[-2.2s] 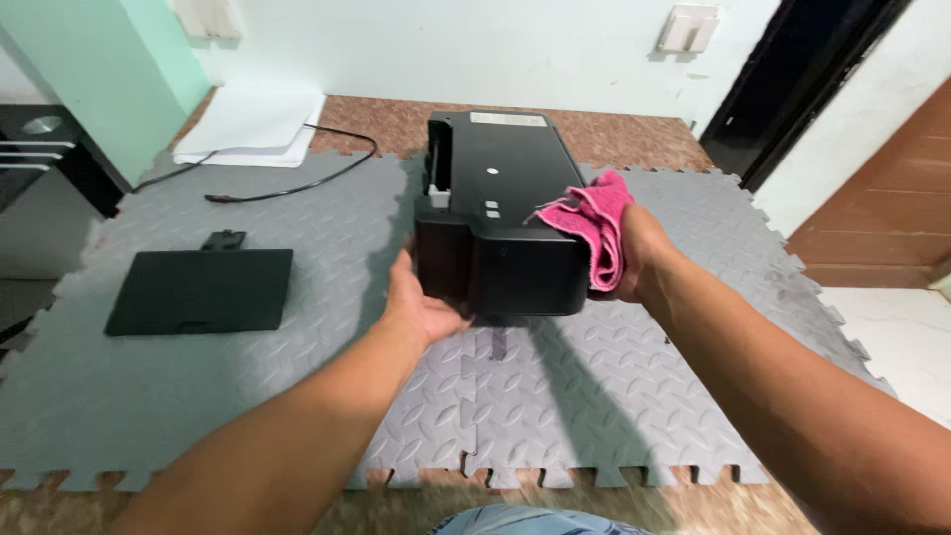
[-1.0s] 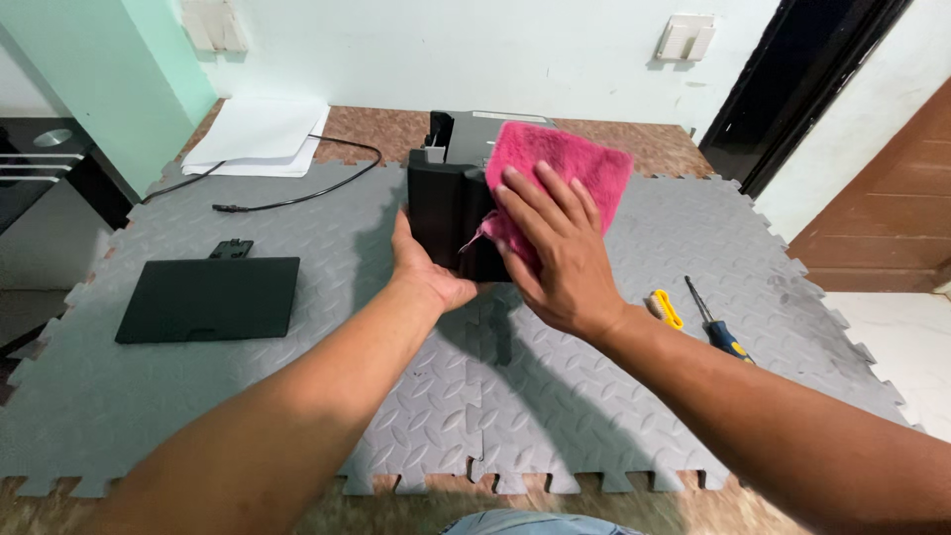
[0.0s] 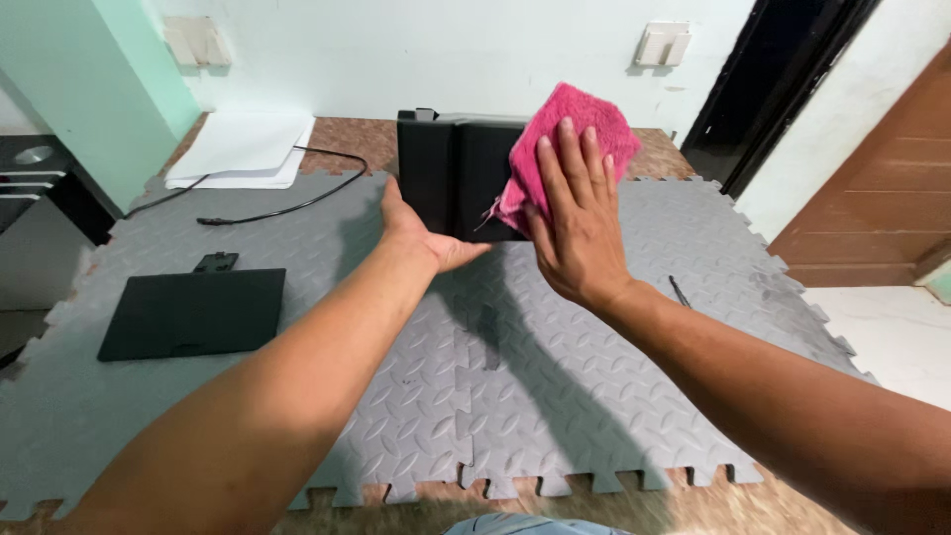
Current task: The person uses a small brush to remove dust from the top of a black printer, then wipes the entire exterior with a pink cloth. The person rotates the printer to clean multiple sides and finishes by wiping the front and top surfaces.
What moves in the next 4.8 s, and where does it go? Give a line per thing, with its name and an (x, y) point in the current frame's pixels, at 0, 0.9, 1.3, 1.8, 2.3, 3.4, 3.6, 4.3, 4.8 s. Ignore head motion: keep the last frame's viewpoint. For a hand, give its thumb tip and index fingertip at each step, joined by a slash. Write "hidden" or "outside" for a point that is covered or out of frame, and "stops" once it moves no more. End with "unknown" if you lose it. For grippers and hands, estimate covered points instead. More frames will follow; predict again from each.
black printer: (483, 178) (482, 169) (482, 176) (470, 175) (461, 171) (477, 135) (477, 130) (457, 147) (429, 183)
pink cloth: (565, 155) (563, 145) (581, 155) (545, 147) (517, 131) (529, 143) (527, 134) (513, 160) (537, 175)
left hand: (391, 177)/(465, 169) (391, 166)/(469, 154) (392, 176)/(464, 166) (378, 181)/(454, 170) (368, 171)/(446, 164) (363, 135)/(448, 145) (370, 128)/(443, 157) (345, 147)/(419, 156) (314, 189)/(399, 193)
right hand: (530, 207)/(543, 138) (528, 175)/(560, 105) (595, 123)/(597, 112) (540, 155)/(585, 87) (479, 177)/(482, 93) (523, 197)/(500, 122) (512, 190)/(502, 114) (512, 227)/(512, 138) (541, 147)/(507, 162)

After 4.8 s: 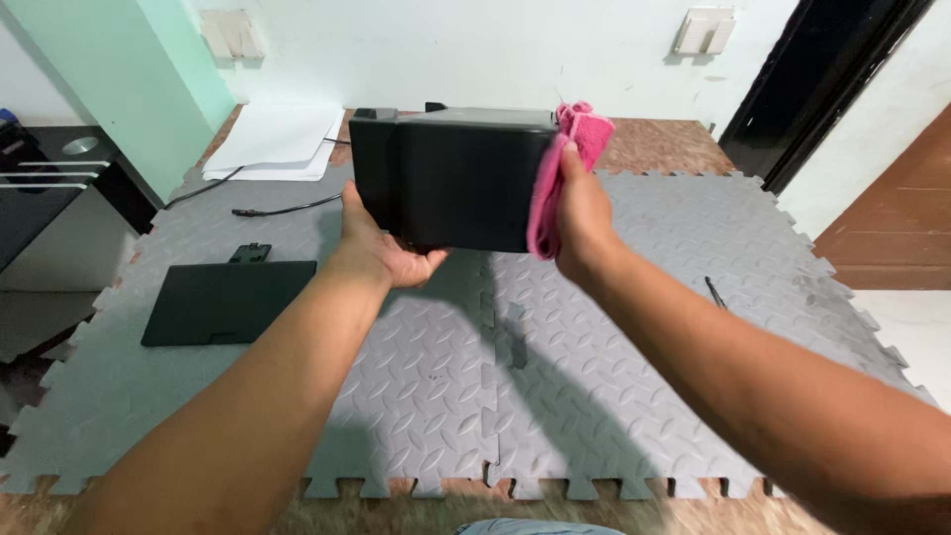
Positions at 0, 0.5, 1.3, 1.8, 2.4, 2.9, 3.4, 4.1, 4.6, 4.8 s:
black printer: (458, 178) (437, 185) (456, 189) (455, 172) (475, 154) (439, 175) (453, 188) (446, 191) stops
pink cloth: (568, 171) (519, 174) (557, 147) (550, 178) (570, 164) (514, 166) (542, 142) stops
left hand: (344, 183)/(428, 187) (331, 188)/(418, 189) (350, 183)/(439, 183) (358, 164)/(462, 161) (378, 149)/(469, 151) (355, 167)/(446, 172) (349, 187)/(430, 198) (342, 193)/(420, 210) stops
right hand: (573, 142)/(537, 157) (516, 187)/(529, 144) (563, 125)/(540, 133) (570, 155)/(545, 153) (597, 127)/(559, 136) (515, 161)/(522, 118) (540, 109)/(517, 121) (539, 125)/(526, 138) (540, 114)/(532, 130) (536, 115)/(522, 124)

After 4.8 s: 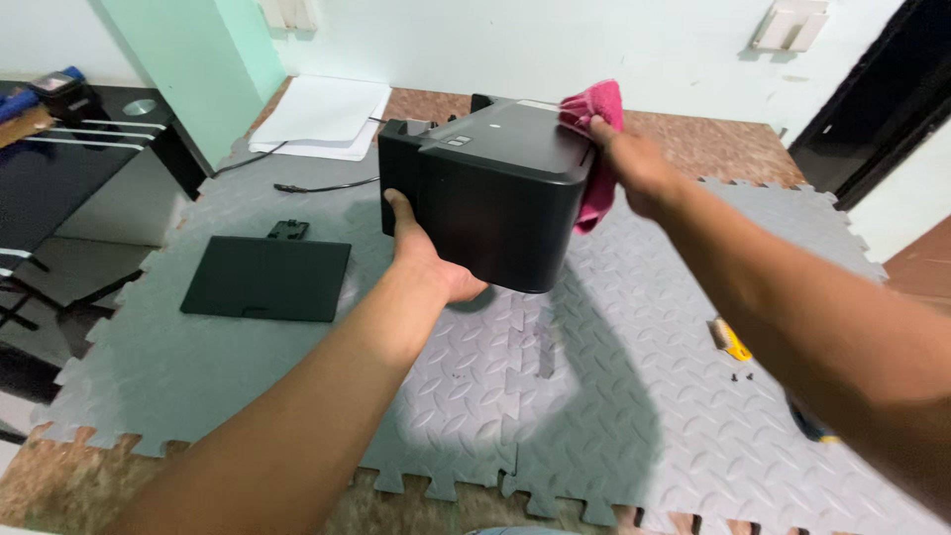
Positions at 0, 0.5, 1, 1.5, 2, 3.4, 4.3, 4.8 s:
black printer: (490, 190) (497, 191) (496, 191) (496, 188) (497, 190) (497, 174) (507, 169) (509, 159)
pink cloth: (597, 149) (595, 221) (597, 230) (594, 216) (591, 225) (587, 244) (600, 208) (602, 200)
left hand: (382, 186)/(470, 205) (387, 180)/(460, 213) (387, 177)/(462, 206) (388, 180)/(461, 214) (385, 175)/(461, 210) (386, 153)/(460, 210) (397, 144)/(473, 191) (403, 134)/(470, 190)
right hand: (595, 118)/(578, 127) (603, 192)/(563, 190) (619, 189)/(582, 184) (612, 165)/(573, 165) (601, 193)/(562, 189) (606, 201)/(571, 198) (596, 192)/(583, 181) (605, 193)/(583, 180)

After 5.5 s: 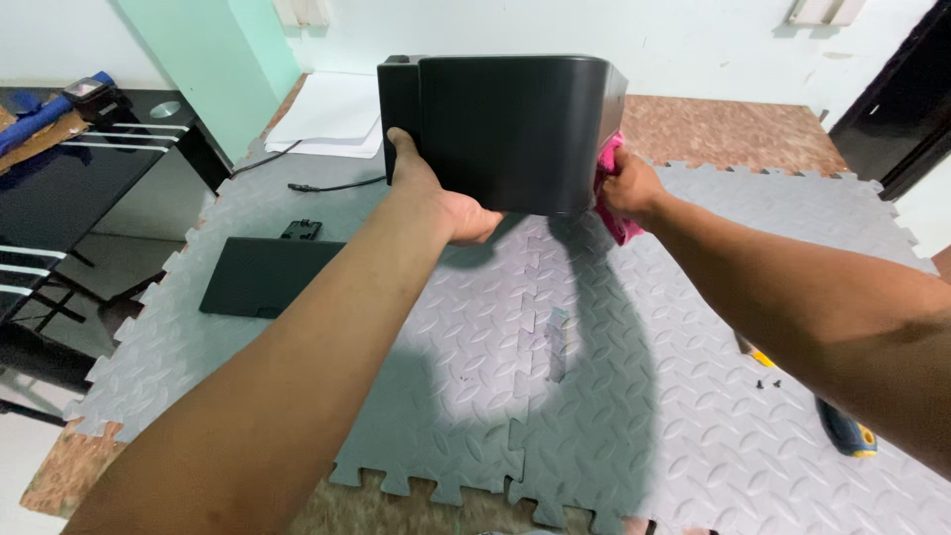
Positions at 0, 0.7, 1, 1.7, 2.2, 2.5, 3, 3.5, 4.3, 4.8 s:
black printer: (502, 134) (494, 125) (497, 141) (489, 169) (490, 181) (491, 186) (497, 191) (507, 192) (511, 219) (498, 232)
pink cloth: (612, 190) (607, 188) (592, 212) (561, 291) (571, 296) (571, 310) (568, 316) (590, 312) (622, 241) (639, 268)
left hand: (381, 119)/(467, 174) (374, 121)/(456, 183) (377, 120)/(460, 174) (366, 154)/(443, 205) (375, 176)/(454, 209) (377, 180)/(455, 210) (389, 196)/(469, 223) (401, 194)/(487, 207) (402, 237)/(480, 233) (383, 267)/(454, 258)
right hand: (613, 178)/(601, 164) (616, 178)/(591, 160) (591, 182)/(573, 165) (575, 262)/(556, 221) (591, 254)/(566, 226) (583, 269)/(570, 267) (581, 277)/(551, 268) (610, 267)/(579, 255) (622, 199)/(591, 200) (669, 228)/(657, 224)

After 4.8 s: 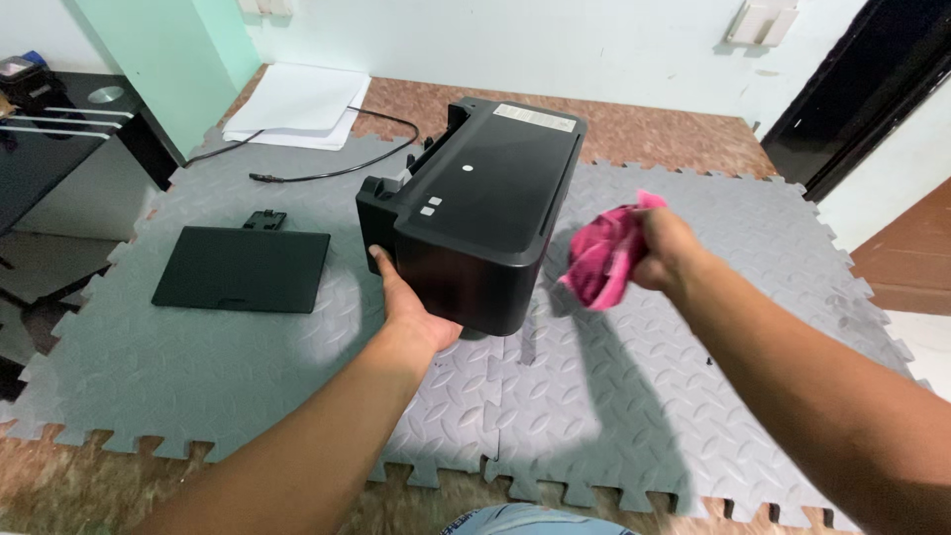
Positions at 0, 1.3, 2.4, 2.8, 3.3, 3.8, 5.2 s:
black printer: (478, 217) (474, 223) (481, 216) (477, 206) (477, 189) (531, 187) (539, 213)
pink cloth: (606, 254) (669, 356) stops
left hand: (368, 249)/(435, 244) (362, 260)/(426, 257) (375, 248)/(431, 246) (371, 242)/(427, 247) (377, 205)/(426, 211) (399, 176)/(436, 184) (394, 183)/(420, 197)
right hand: (632, 217)/(622, 213) (630, 265)/(646, 272) (566, 114)/(562, 128) (568, 97)/(564, 120) (575, 105)/(575, 113) (670, 150)/(672, 163) (661, 205)/(681, 207)

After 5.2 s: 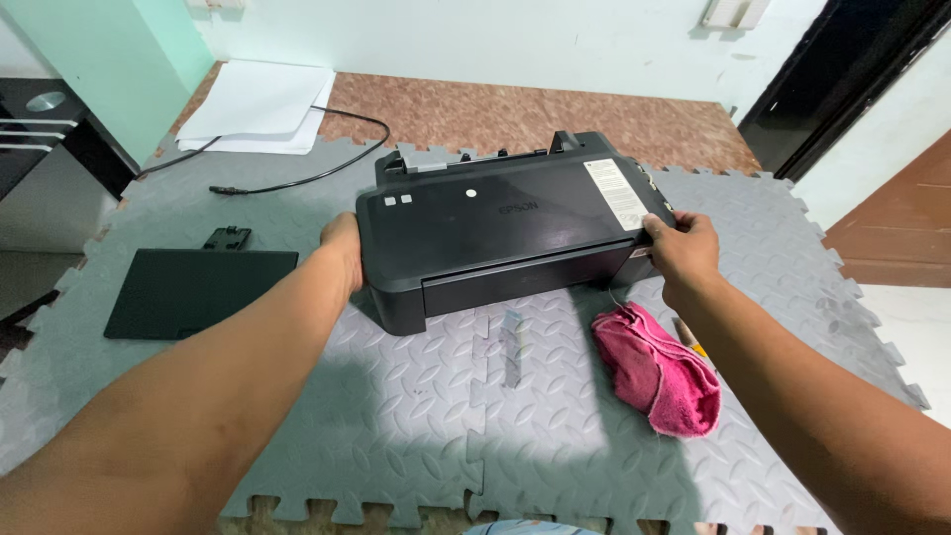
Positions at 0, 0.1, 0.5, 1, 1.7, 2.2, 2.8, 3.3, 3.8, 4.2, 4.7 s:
pink cloth: (657, 370) (657, 370) (657, 370) (657, 370) (657, 370) (657, 370) (657, 370) (661, 377) (663, 303) (562, 237) (590, 211)
left hand: (352, 203)/(384, 216) (349, 204)/(380, 216) (336, 202)/(380, 239) (391, 235)/(387, 257) (396, 203)/(389, 226) (398, 197)/(380, 212) (395, 199)/(385, 223) (399, 214)/(380, 230) (396, 216)/(370, 230) (396, 216)/(373, 226) (398, 216)/(362, 228)
right hand: (648, 218)/(669, 218) (647, 219)/(669, 220) (652, 222)/(672, 221) (661, 198)/(667, 222) (665, 232)/(670, 259) (660, 232)/(677, 260) (692, 262)/(689, 285) (639, 360)/(669, 346) (688, 255)/(671, 256) (540, 261)/(561, 228) (553, 227)/(604, 185)

